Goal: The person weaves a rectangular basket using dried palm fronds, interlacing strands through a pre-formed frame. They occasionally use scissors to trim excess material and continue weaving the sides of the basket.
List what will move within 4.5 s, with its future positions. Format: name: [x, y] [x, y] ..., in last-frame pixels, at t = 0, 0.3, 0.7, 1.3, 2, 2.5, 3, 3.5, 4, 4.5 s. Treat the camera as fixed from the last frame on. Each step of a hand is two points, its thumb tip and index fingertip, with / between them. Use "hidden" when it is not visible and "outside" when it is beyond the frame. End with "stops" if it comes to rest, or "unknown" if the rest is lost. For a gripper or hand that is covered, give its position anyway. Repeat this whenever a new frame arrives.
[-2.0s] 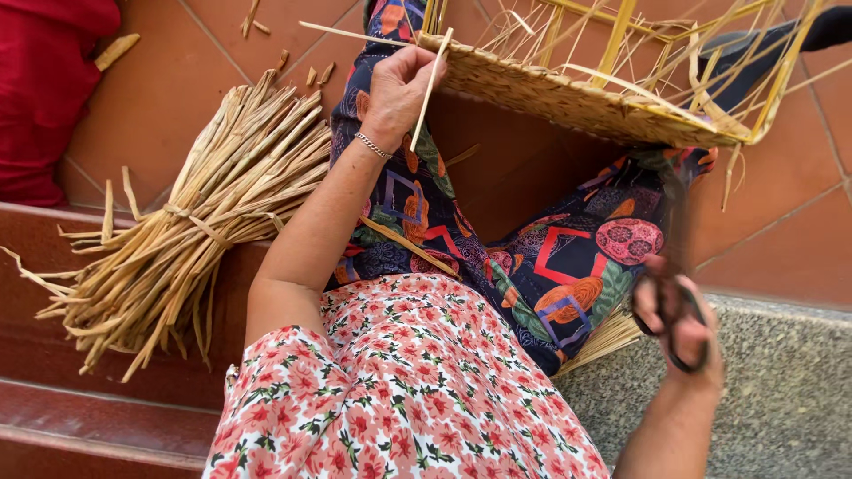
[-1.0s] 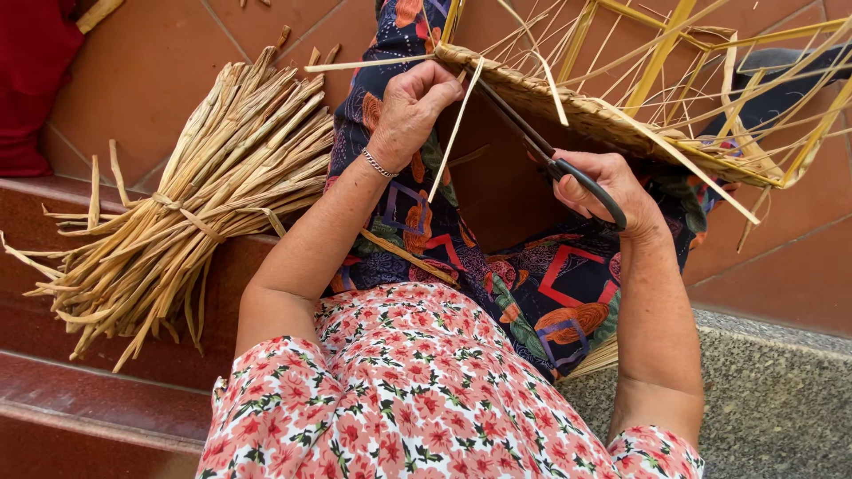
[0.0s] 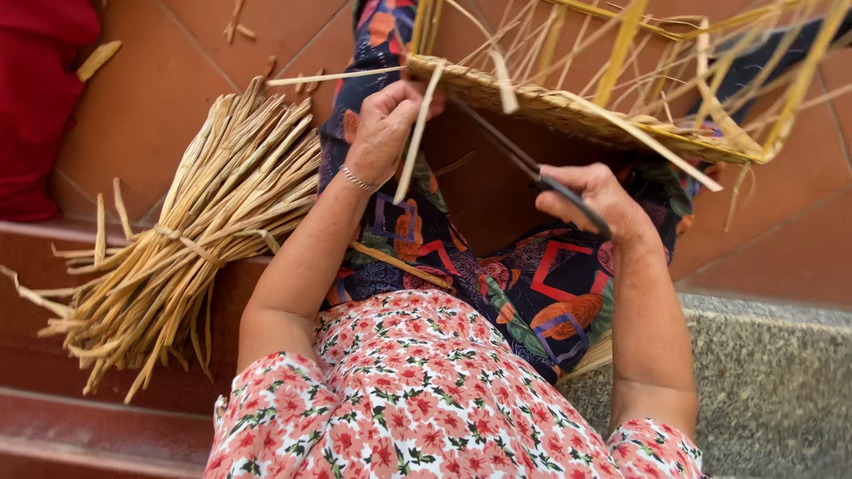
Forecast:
black-handled scissors: [535, 170] [681, 279] [726, 345] [726, 370] stops
partly woven rectangular basket: [606, 73] [724, 46] [724, 46] [724, 46] [724, 46] [724, 46] [724, 46] [724, 46] [724, 46] [671, 58]
long dried weaving strand: [393, 262] [432, 264] [531, 256] [557, 225] [619, 179] [646, 244] [631, 228] [617, 235] [626, 247] [615, 245]
left hand: [421, 100]/[426, 112] [479, 136]/[473, 135] [573, 167]/[578, 158] [588, 183]/[593, 176] [552, 107]/[552, 103] [549, 195]/[550, 194] [477, 127]/[483, 118] [524, 74]/[532, 64] [600, 31]/[617, 24] [618, 99]/[622, 103]
right hand: [538, 204]/[533, 185] [643, 296]/[675, 269] [692, 327]/[726, 335] [586, 197]/[582, 183] [651, 214]/[666, 212] [582, 221]/[590, 208] [588, 183]/[592, 184] [585, 159]/[583, 151] [587, 135]/[579, 137] [605, 140]/[598, 141]

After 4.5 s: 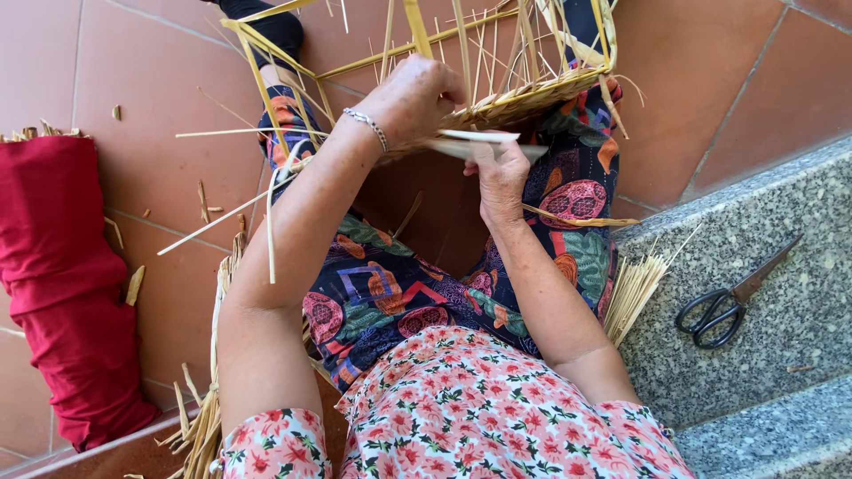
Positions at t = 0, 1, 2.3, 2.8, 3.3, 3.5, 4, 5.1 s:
long dried weaving strand: [552, 217] [552, 214] [542, 219] [518, 188] [584, 205] [611, 196] [499, 216] [457, 151]
left hand: [452, 103]/[460, 103] [450, 119]/[450, 116] [441, 100]/[440, 102] [449, 122]/[452, 106] [450, 114]/[451, 110] [451, 113]/[445, 100] [452, 120]/[442, 92] [465, 82]/[467, 77]
right hand: [476, 136]/[477, 138] [480, 131]/[480, 134] [465, 146]/[465, 143] [498, 173]/[502, 162] [617, 267]/[608, 234] [697, 236]/[688, 217] [515, 185]/[515, 202] [471, 127]/[482, 128]

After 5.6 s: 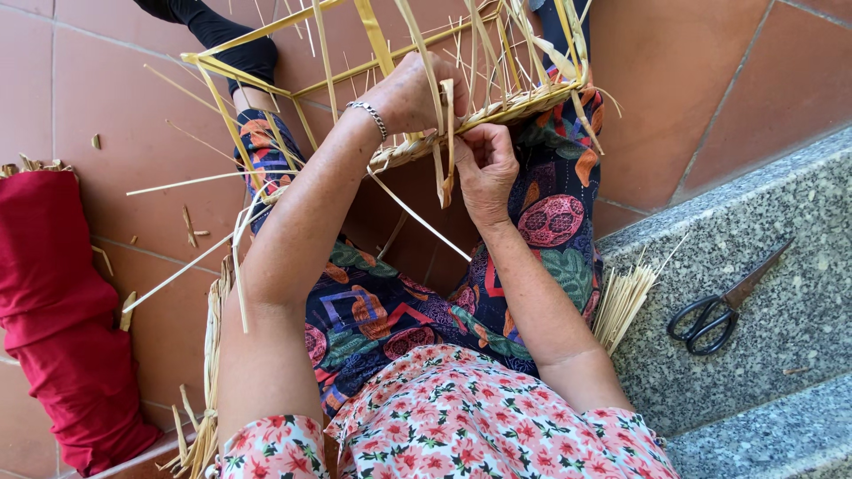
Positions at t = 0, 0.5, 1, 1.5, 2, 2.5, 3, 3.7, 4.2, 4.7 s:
long dried weaving strand: [445, 166] [444, 165] [463, 175] [544, 165] [543, 166] [527, 195] [526, 201] [496, 235] [468, 204] [433, 150]
left hand: [447, 125]/[451, 116] [450, 120]/[454, 111] [442, 141]/[459, 98] [445, 136]/[458, 126] [438, 134]/[444, 122] [441, 132]/[438, 126] [451, 129]/[444, 118] [439, 132]/[438, 105] [442, 108]/[446, 85] [450, 82]/[457, 74]
right hand: [452, 141]/[467, 136] [453, 138]/[467, 134] [510, 152]/[514, 158] [637, 191]/[645, 186] [487, 146]/[493, 145] [536, 203]/[534, 186] [540, 217]/[543, 205] [532, 206]/[523, 219] [492, 140]/[479, 166] [474, 138]/[480, 134]

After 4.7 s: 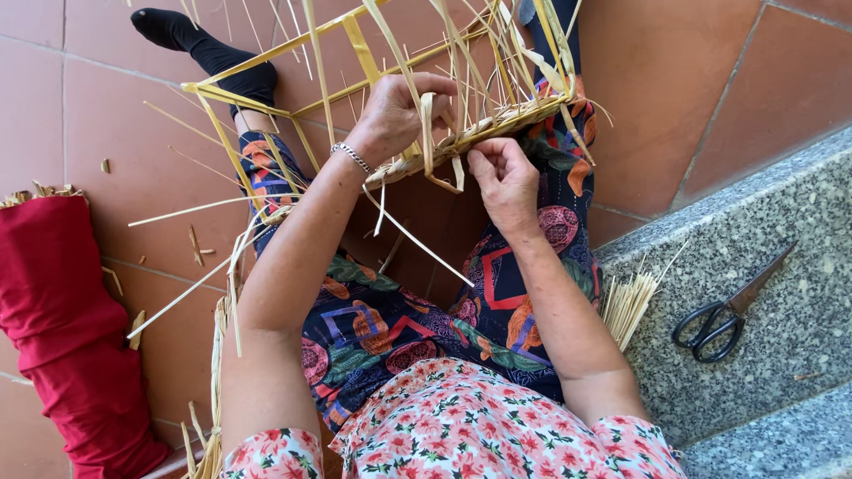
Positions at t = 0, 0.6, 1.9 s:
long dried weaving strand: [433, 166] [458, 158] [539, 161]
left hand: [447, 102]/[454, 94] [462, 125]/[458, 121] [440, 148]/[451, 134]
right hand: [472, 153]/[477, 150] [471, 146]/[483, 150] [613, 207]/[621, 172]

